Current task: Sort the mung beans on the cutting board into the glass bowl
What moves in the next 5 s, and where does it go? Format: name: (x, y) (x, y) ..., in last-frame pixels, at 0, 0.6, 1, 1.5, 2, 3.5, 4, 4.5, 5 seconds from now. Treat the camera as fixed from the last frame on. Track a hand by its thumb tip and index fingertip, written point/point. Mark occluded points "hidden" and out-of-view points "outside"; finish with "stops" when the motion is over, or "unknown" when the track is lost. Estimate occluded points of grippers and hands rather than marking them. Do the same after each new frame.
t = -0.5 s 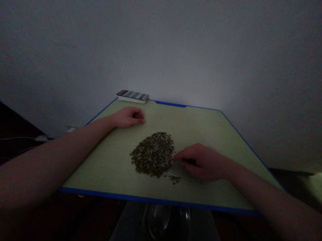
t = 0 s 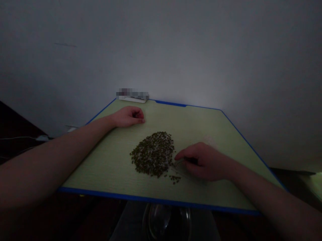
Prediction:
clear plastic scraper: (189, 169) (193, 168) (192, 169) (186, 170) (190, 168) (197, 166) (195, 167) (193, 165) (192, 166)
right hand: (189, 164)/(175, 163) (192, 162)/(179, 162) (190, 163)/(176, 163) (185, 165)/(170, 164) (189, 163)/(176, 162) (194, 159)/(184, 158) (193, 162)/(181, 162) (192, 159)/(180, 157) (192, 162)/(180, 161)

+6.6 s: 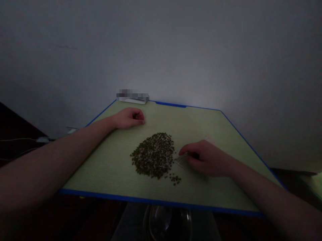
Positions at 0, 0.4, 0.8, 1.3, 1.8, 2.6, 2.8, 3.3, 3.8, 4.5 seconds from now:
clear plastic scraper: (192, 166) (194, 165) (195, 166) (192, 167) (193, 165) (189, 164) (190, 164) (190, 167) (187, 168) (186, 170)
right hand: (191, 159)/(179, 158) (193, 158)/(182, 156) (192, 157)/(181, 156) (190, 160)/(179, 159) (191, 156)/(181, 155) (189, 159)/(177, 158) (189, 159)/(176, 157) (188, 162)/(176, 160) (187, 162)/(172, 162) (185, 165)/(171, 165)

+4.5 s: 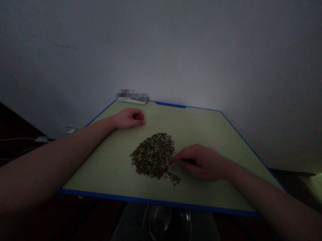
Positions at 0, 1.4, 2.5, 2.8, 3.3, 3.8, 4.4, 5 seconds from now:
clear plastic scraper: (186, 170) (180, 174) (169, 179) (169, 184) (199, 164) (191, 169) (192, 166) (190, 164)
small cluster of mung beans: (174, 179) (172, 183) (172, 188) (174, 190) stops
right hand: (185, 165)/(171, 165) (177, 170)/(164, 170) (168, 171)/(154, 174) (171, 174)/(156, 183) (196, 156)/(187, 156) (189, 161)/(178, 162) (191, 158)/(180, 157) (189, 156)/(179, 155)

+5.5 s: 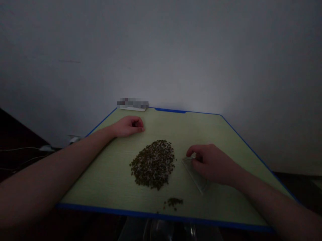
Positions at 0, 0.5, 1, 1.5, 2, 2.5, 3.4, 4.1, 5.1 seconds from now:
clear plastic scraper: (197, 173) (196, 172) (192, 170) (193, 169) (191, 169) (191, 169) (190, 164) (190, 162) (198, 154)
right hand: (195, 161)/(188, 159) (195, 161)/(187, 159) (191, 160)/(182, 159) (191, 159)/(181, 157) (191, 161)/(181, 160) (190, 161)/(180, 159) (188, 156)/(180, 153) (187, 151)/(180, 149) (197, 146)/(191, 144)

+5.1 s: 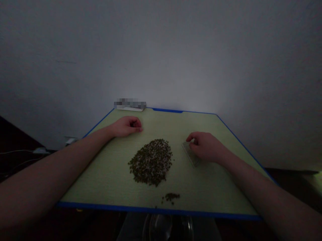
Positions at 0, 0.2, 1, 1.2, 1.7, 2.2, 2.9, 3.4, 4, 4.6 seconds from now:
clear plastic scraper: (194, 152) (202, 151) (207, 140) (200, 143) (184, 148) (182, 148) (184, 150) (186, 151) (183, 151) (182, 151)
right hand: (193, 144)/(187, 142) (201, 143)/(196, 142) (204, 132)/(200, 131) (197, 140)/(191, 133) (184, 142)/(175, 136) (182, 142)/(172, 138) (184, 145)/(174, 142) (187, 146)/(177, 144) (183, 146)/(174, 143) (184, 148)/(174, 145)

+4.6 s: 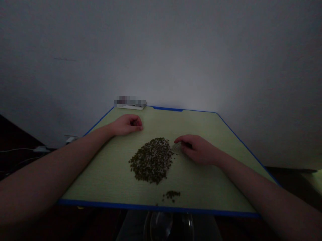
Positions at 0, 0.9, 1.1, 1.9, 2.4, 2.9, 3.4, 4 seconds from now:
clear plastic scraper: (182, 150) (183, 150) (181, 152) (184, 151) (181, 153) (180, 153) (181, 154) (179, 156)
right hand: (184, 146)/(174, 144) (185, 148)/(175, 146) (185, 149)/(174, 147) (187, 148)/(176, 146) (185, 152)/(175, 149) (183, 151)/(172, 148) (186, 151)/(174, 149) (185, 155)/(172, 153)

